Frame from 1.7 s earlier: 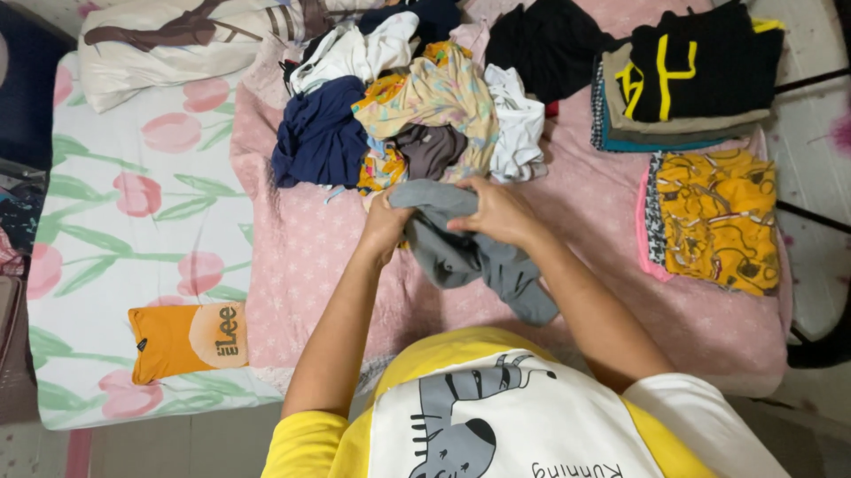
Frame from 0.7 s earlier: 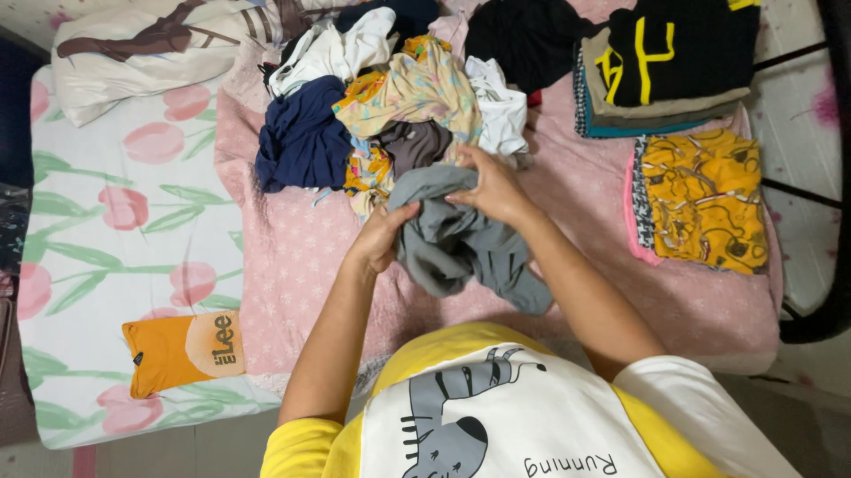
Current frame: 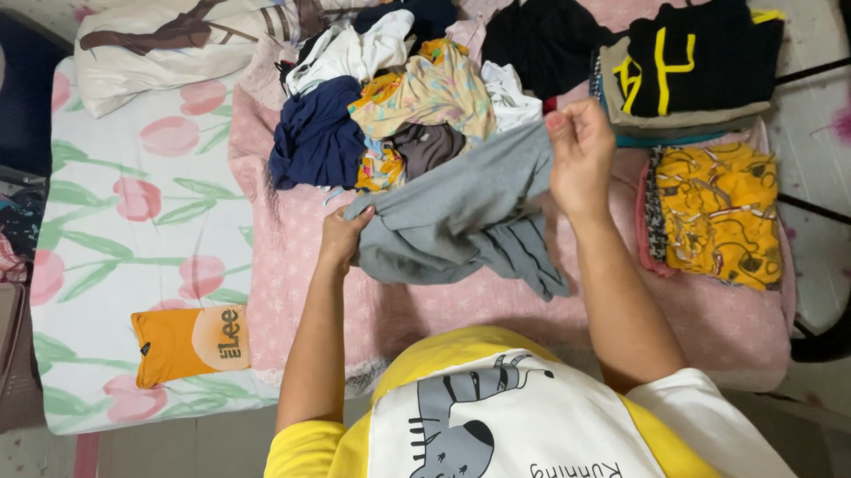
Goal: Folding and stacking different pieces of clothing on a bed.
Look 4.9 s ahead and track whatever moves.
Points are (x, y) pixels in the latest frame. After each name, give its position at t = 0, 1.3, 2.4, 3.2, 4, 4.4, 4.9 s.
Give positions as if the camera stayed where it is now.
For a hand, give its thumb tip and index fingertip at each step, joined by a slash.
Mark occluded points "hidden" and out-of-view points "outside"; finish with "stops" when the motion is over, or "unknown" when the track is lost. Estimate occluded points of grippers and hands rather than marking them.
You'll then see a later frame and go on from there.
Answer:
gray polo shirt: (459, 219) (437, 241) (444, 232) (468, 230) (470, 246) (471, 231) (463, 155)
left hand: (372, 208)/(370, 210) (377, 228)/(377, 229) (337, 191)/(346, 197) (478, 252)/(458, 198) (436, 195)/(427, 216) (402, 176)/(406, 166) (375, 66)/(349, 24)
right hand: (548, 112)/(554, 122) (463, 227)/(465, 218) (540, 217)/(523, 213) (500, 206)/(508, 179) (515, 195)/(511, 175) (569, 185)/(558, 179) (556, 41)/outside

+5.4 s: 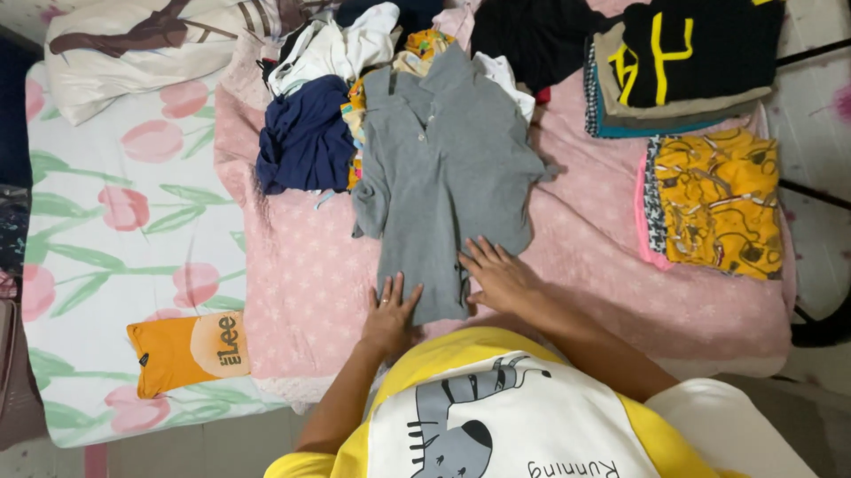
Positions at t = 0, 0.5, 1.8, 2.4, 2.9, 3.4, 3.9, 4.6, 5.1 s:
gray polo shirt: (445, 179) (447, 165) (449, 177) (448, 167) (457, 177) (488, 208) (517, 219) (477, 203) (450, 216)
left hand: (420, 337)/(418, 284) (448, 243)/(443, 240) (331, 263)/(325, 237) (439, 246)/(444, 230) (406, 228)/(405, 206) (439, 219)/(457, 218) (276, 195)/(289, 183) (257, 208)/(235, 198) (346, 206)/(341, 200)
right hand: (470, 297)/(461, 251) (455, 252)/(458, 224) (652, 128)/(647, 110) (497, 241)/(527, 171) (522, 257)/(519, 233) (582, 324)/(584, 291) (709, 153)/(750, 127) (643, 97)/(644, 111) (558, 188)/(573, 193)

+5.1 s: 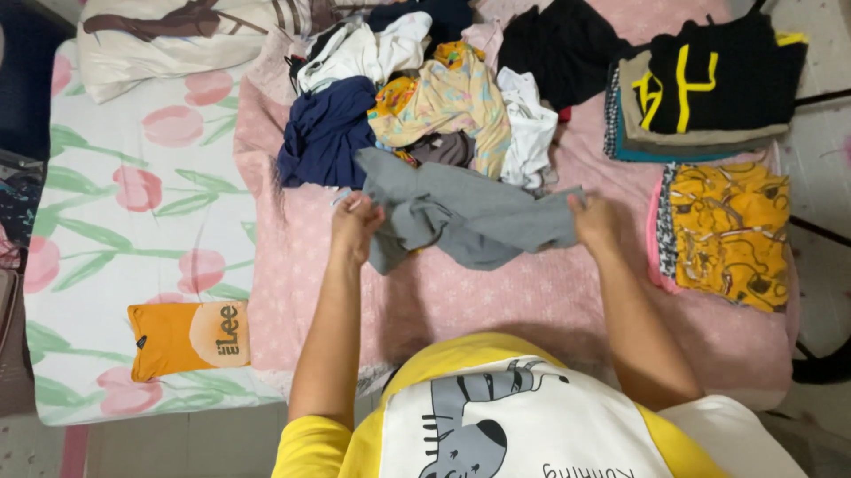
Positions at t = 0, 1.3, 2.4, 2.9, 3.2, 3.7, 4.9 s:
gray polo shirt: (463, 215) (518, 193) (484, 171) (492, 195) (453, 158) (448, 182) (448, 216)
left hand: (363, 197)/(357, 192) (381, 235)/(352, 189) (232, 190)/(221, 179) (248, 178)/(250, 158) (237, 108)/(251, 114) (337, 272)/(333, 260) (382, 272)/(361, 248)
right hand: (568, 197)/(581, 203) (668, 93)/(685, 86) (692, 109)/(674, 88) (674, 102)/(671, 93) (631, 61)/(626, 45) (624, 210)/(604, 197) (511, 256)/(520, 228)

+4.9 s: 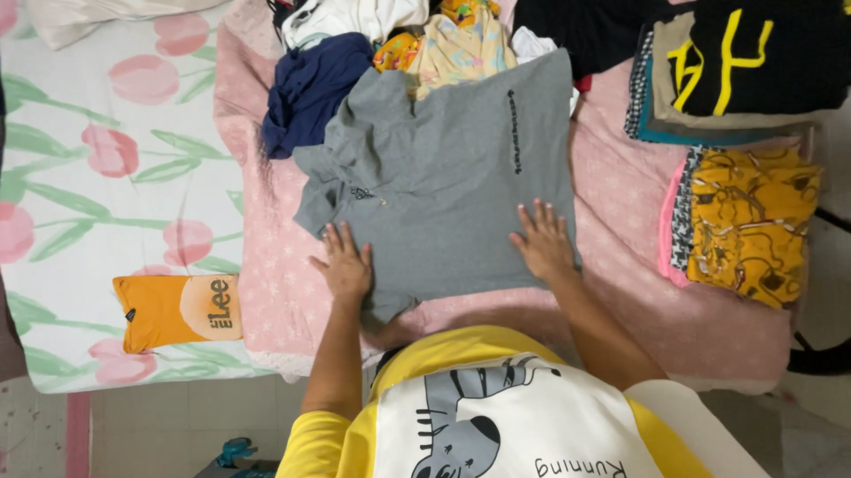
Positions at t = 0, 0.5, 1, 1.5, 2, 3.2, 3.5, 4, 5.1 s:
gray polo shirt: (445, 189) (452, 199) (443, 192) (437, 187) (445, 205) (453, 201) (453, 202) (450, 201) (451, 231)
left hand: (373, 248)/(350, 222) (400, 250)/(379, 224) (452, 294)/(478, 276) (449, 306)/(463, 293) (370, 265)/(348, 244) (346, 252)/(346, 243) (354, 247)/(347, 253) (335, 250)/(303, 233) (355, 217)/(331, 195)
right hand: (511, 235)/(523, 204) (499, 244)/(505, 213) (491, 253)/(501, 221) (558, 228)/(573, 235) (491, 263)/(494, 233) (563, 224)/(565, 228) (560, 228)/(564, 230) (563, 224)/(566, 229) (551, 204)/(584, 180)

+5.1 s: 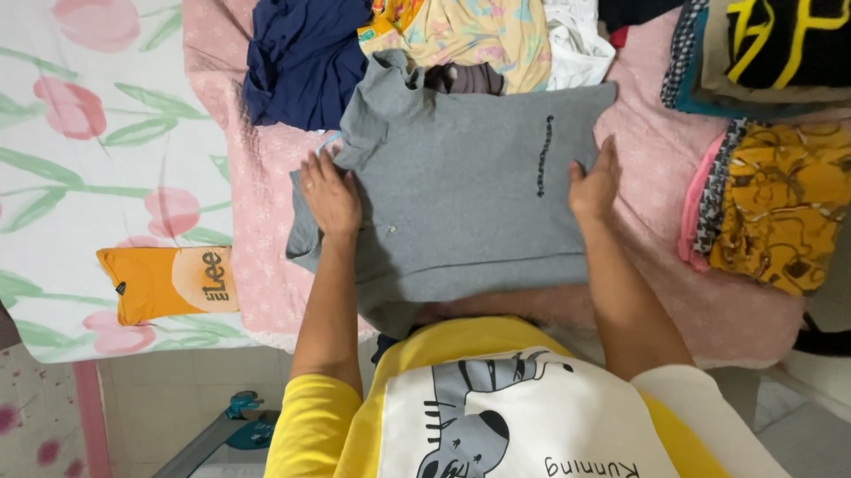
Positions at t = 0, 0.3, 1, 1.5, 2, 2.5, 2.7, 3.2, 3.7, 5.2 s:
gray polo shirt: (459, 193) (465, 194) (457, 229) (461, 224) (462, 211) (454, 195) (456, 196) (466, 199) stops
left hand: (349, 174)/(320, 149) (363, 162)/(340, 153) (338, 184)/(334, 176) (377, 169)/(347, 138) (322, 106)/(325, 112) (332, 167)/(318, 166) (340, 184)/(327, 194) (312, 173)/(316, 173) (346, 173)/(334, 182) (340, 208)/(343, 202)
right hand: (572, 163)/(612, 135) (571, 143)/(587, 132) (577, 181)/(602, 167) (561, 170)/(583, 131) (585, 161)/(599, 158) (549, 172)/(561, 146) (578, 160)/(615, 140) (610, 156)/(604, 156) (601, 166)/(606, 169) (596, 166)/(605, 171)

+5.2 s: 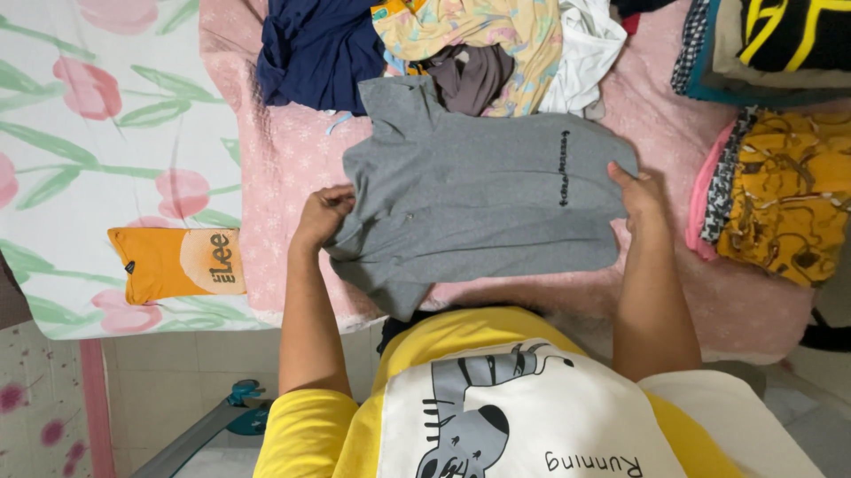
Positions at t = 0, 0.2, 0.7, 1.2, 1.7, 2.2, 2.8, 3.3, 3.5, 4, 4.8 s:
gray polo shirt: (479, 199) (478, 199) (481, 193) (469, 197) (488, 148) (477, 31) (465, 140) (470, 163) (467, 166) (453, 171) (458, 185)
left hand: (350, 200)/(354, 194) (376, 212)/(367, 201) (344, 190)/(344, 194) (344, 185)/(328, 168) (266, 78)/(254, 66) (208, 115)/(195, 120) (308, 244)/(310, 235) (344, 231)/(336, 229) (413, 219)/(399, 194) (373, 198)/(361, 177) (380, 191)/(379, 193)
right hand: (608, 164)/(617, 170) (603, 163)/(618, 165) (608, 162)/(611, 162) (601, 168)/(611, 175) (717, 46)/(731, 32) (752, 94)/(757, 70) (608, 195)/(610, 196) (603, 194)/(629, 167) (502, 212)/(517, 174) (479, 201)/(468, 177) (445, 202)/(458, 195)

